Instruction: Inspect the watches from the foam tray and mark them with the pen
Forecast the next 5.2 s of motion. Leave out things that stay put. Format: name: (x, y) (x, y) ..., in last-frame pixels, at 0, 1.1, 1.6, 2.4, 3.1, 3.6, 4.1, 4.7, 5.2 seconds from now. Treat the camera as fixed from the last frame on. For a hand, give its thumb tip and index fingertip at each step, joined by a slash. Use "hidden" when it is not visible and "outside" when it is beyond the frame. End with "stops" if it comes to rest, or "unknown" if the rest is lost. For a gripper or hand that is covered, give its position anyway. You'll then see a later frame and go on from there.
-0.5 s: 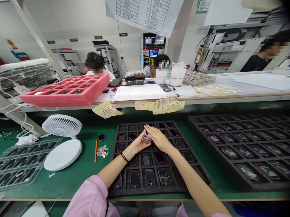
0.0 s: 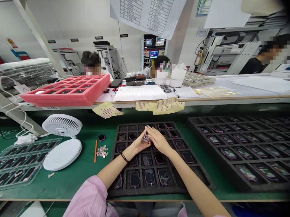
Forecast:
stack of purple watches: (146, 138) (150, 135) (162, 132) (152, 138) (151, 138) (151, 139) (147, 140) stops
purple watch: hidden hidden (153, 124) (147, 138) (136, 136) (135, 139) stops
left hand: (146, 130)/(148, 134) (150, 128)/(153, 133) (154, 127)/(155, 122) (153, 145)/(155, 132) (143, 135)/(142, 131) (137, 136)/(139, 130) stops
right hand: (150, 136)/(144, 128) (149, 137)/(148, 125) (158, 127)/(163, 116) (149, 136)/(147, 135) (147, 138)/(147, 135) (145, 140)/(146, 136) (143, 145)/(144, 139) stops

